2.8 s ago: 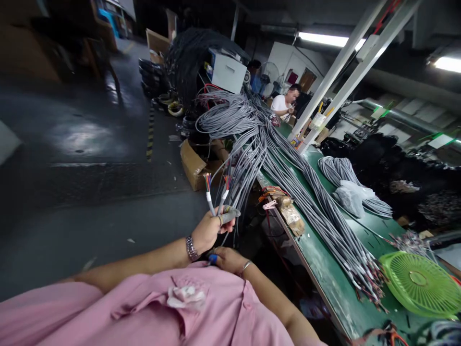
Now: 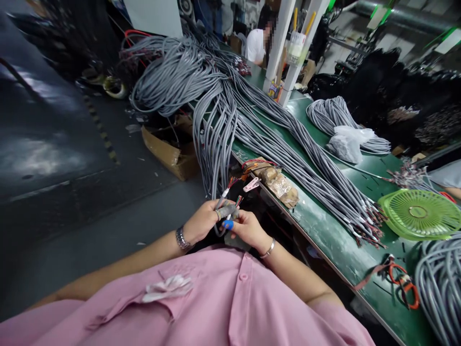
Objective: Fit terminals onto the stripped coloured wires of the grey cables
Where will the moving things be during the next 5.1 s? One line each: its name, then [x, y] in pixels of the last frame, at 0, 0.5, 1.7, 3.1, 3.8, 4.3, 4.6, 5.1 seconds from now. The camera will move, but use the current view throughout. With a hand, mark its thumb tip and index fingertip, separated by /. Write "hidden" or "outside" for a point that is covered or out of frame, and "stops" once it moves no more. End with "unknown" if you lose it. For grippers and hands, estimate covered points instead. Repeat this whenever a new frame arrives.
grey cable with stripped coloured wires: [223, 210] [224, 206] [224, 202] [224, 196] [228, 193] stops
left hand: [235, 208]/[237, 209] [236, 213]/[235, 216] [236, 207]/[233, 211] [236, 199]/[232, 205] [239, 196]/[235, 202] stops
right hand: [224, 225]/[226, 223] [236, 203]/[238, 204] [240, 200]/[241, 203] [260, 185]/[248, 191] [259, 179]/[250, 184] [259, 179]/[251, 186] [264, 179]/[248, 184] [258, 182]/[250, 185]

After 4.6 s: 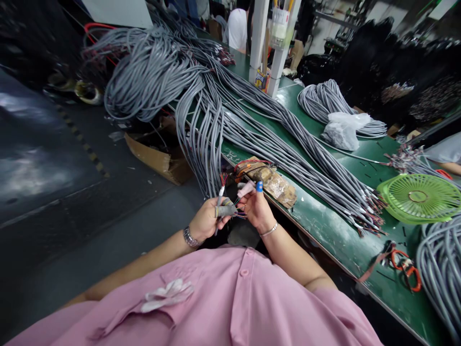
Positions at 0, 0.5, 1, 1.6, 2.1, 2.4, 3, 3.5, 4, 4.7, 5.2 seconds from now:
grey cable with stripped coloured wires: [221, 203] [220, 202] [221, 203] [219, 204] [222, 203] [221, 202] [217, 203] [219, 202] [215, 202] [217, 201] [220, 213]
left hand: [235, 207]/[230, 213] [235, 203]/[231, 209] [235, 204]/[231, 209] [233, 206]/[229, 210] [236, 205]/[231, 209] [235, 205]/[230, 209] [230, 204]/[227, 207] [232, 203]/[228, 208] [229, 202]/[225, 205] [231, 203]/[227, 206] [232, 217]/[230, 220]
right hand: [259, 182]/[242, 188] [253, 185]/[244, 189] [253, 182]/[245, 186] [253, 185]/[244, 188] [252, 184]/[244, 188] [255, 183]/[244, 188] [253, 185]/[245, 188] [255, 183]/[245, 188] [252, 186]/[244, 188] [254, 185]/[244, 188] [236, 209]/[238, 210]

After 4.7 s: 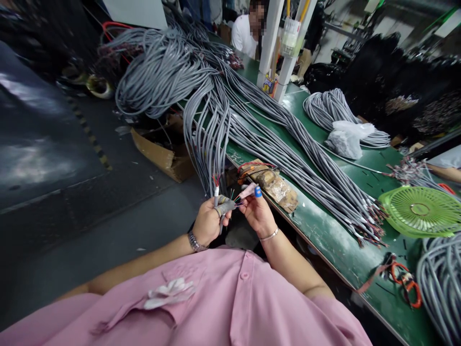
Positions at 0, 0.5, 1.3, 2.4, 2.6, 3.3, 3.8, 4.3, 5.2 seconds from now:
grey cable with stripped coloured wires: [220, 202] [222, 213] [235, 227] [215, 210] [216, 210] [221, 200] stops
left hand: [233, 204]/[229, 207] [233, 219]/[230, 222] [240, 230]/[238, 234] [228, 212]/[226, 216] [228, 213]/[226, 216] [233, 203]/[232, 210] [238, 205]/[236, 210] [237, 207]/[233, 214] [235, 203]/[235, 210]
right hand: [257, 188]/[247, 190] [238, 211]/[239, 212] [237, 206]/[240, 207] [232, 208]/[234, 208] [231, 208]/[233, 208] [259, 188]/[248, 196] [258, 184]/[247, 191] [261, 186]/[244, 190] [254, 187]/[248, 190]

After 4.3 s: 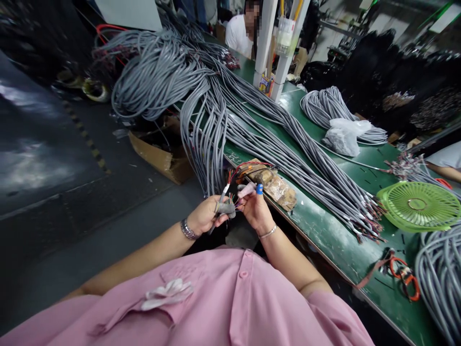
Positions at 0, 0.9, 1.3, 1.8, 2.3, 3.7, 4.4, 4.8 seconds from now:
right hand: [259, 185]/[242, 190] [252, 186]/[246, 190] [253, 185]/[246, 190] [254, 185]/[246, 190] [250, 196]/[237, 198] [259, 185]/[245, 189] [256, 185]/[244, 188] [244, 204]/[239, 205]

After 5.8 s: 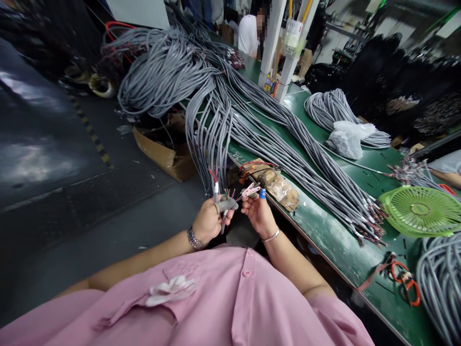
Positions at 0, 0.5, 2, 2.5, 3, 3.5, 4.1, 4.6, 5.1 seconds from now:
grey cable with stripped coloured wires: [220, 201] [225, 200] [222, 200] [226, 199] [224, 210] [222, 208] [221, 208] [219, 202] [227, 199]
left hand: [234, 201]/[232, 207] [238, 201]/[238, 208] [235, 200]/[233, 207] [238, 200]/[235, 206] [236, 213]/[232, 219] [235, 211]/[231, 215] [234, 211]/[233, 217] [232, 204]/[233, 209] [238, 199]/[238, 206]
right hand: [261, 189]/[246, 195] [260, 184]/[249, 188] [263, 186]/[248, 191] [260, 185]/[249, 189] [241, 207]/[239, 208] [240, 210]/[240, 208] [238, 207]/[240, 209] [261, 189]/[248, 195] [259, 185]/[248, 189]

